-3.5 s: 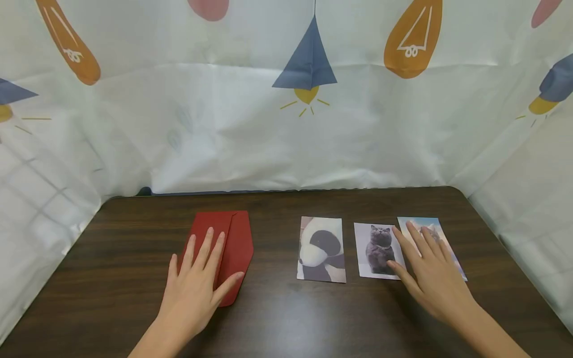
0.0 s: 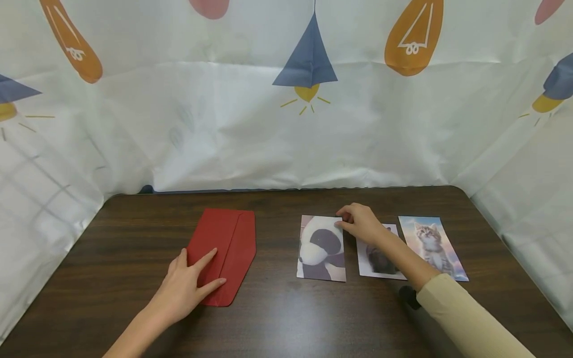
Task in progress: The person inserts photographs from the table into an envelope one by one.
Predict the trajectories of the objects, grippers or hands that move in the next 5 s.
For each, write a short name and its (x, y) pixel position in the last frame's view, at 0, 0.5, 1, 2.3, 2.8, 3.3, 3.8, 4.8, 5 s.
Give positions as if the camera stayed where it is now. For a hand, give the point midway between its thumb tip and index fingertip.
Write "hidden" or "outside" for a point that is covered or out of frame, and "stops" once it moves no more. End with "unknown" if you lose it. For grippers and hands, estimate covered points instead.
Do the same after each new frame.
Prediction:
red envelope: (223, 254) (225, 255) (225, 255) (227, 259) (228, 253) (225, 245) (226, 240) (230, 234) (232, 233)
left hand: (210, 267) (205, 268) (202, 266) (192, 266) (194, 263) (195, 259) (196, 255) (203, 248) (205, 248)
right hand: (328, 222) (330, 222) (331, 222) (330, 218) (330, 217) (329, 215) (330, 214) stops

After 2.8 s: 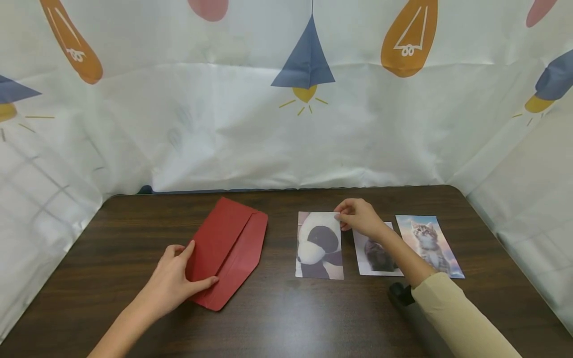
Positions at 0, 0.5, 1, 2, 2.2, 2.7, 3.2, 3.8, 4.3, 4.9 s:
red envelope: (227, 252) (225, 244) (226, 239) (230, 233) (232, 232) (236, 228) (240, 227) (248, 225) (255, 224) (259, 223)
panda photograph: (320, 245) (319, 243) (318, 243) (316, 241) (316, 240) (316, 239) (314, 237) (310, 237) stops
left hand: (194, 262) (194, 258) (196, 255) (202, 248) (204, 247) (209, 245) (213, 243) (223, 241) (231, 240) (236, 239)

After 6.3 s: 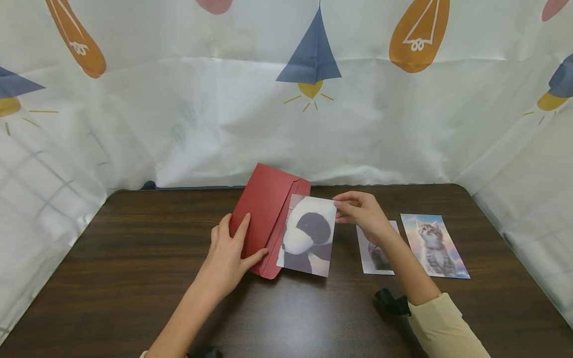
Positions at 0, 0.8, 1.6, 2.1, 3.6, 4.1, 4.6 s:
red envelope: (270, 219) (272, 218) (274, 218) (277, 218) (282, 217) stops
left hand: (247, 236) (250, 235) (253, 235) (255, 235) (260, 233) (262, 233) (264, 235)
right hand: (326, 204) (326, 204) (323, 207) (321, 207) (316, 207) stops

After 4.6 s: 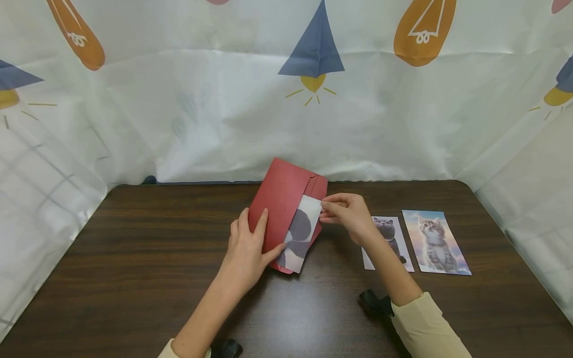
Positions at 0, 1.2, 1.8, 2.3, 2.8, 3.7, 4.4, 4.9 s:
red envelope: (287, 214) (294, 214) (297, 214) (299, 215) (302, 216) (300, 220) stops
left hand: (266, 231) (272, 230) (275, 229) (276, 232) (278, 233) stops
right hand: (313, 204) (312, 203) (310, 201) (312, 199) (311, 200) (310, 203) (325, 202) (340, 198)

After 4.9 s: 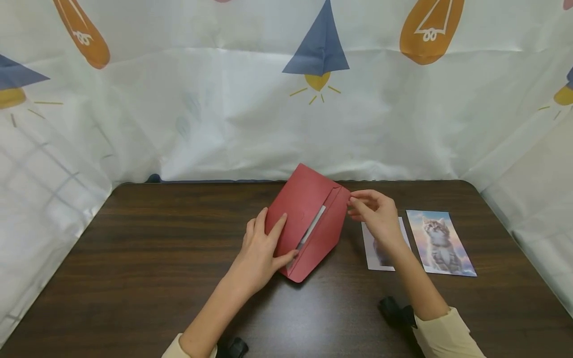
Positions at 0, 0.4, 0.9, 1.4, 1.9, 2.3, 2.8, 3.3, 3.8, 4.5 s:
red envelope: (307, 221) (303, 218) (298, 217) (293, 215) (293, 215) (293, 214) (293, 215) stops
panda photograph: (312, 227) (307, 223) (302, 222) (298, 220) (298, 220) (298, 220) (299, 220) stops
left hand: (282, 237) (277, 234) (272, 232) stops
right hand: (343, 197) (350, 198) (362, 194) (375, 195) (382, 198) (388, 201) (394, 204) (397, 212) (397, 220) (395, 225)

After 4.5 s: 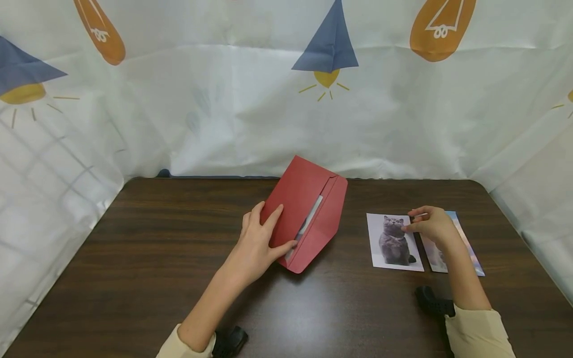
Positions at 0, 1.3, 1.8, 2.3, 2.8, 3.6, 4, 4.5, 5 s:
dark gray cat photograph: (394, 242) (392, 240) (391, 239) (387, 236) (383, 233) (376, 229) (373, 228) (368, 228) (365, 227)
right hand: (401, 223) (404, 216) (404, 215) (404, 213) (403, 211) (398, 210) (397, 209) (394, 209) (391, 208)

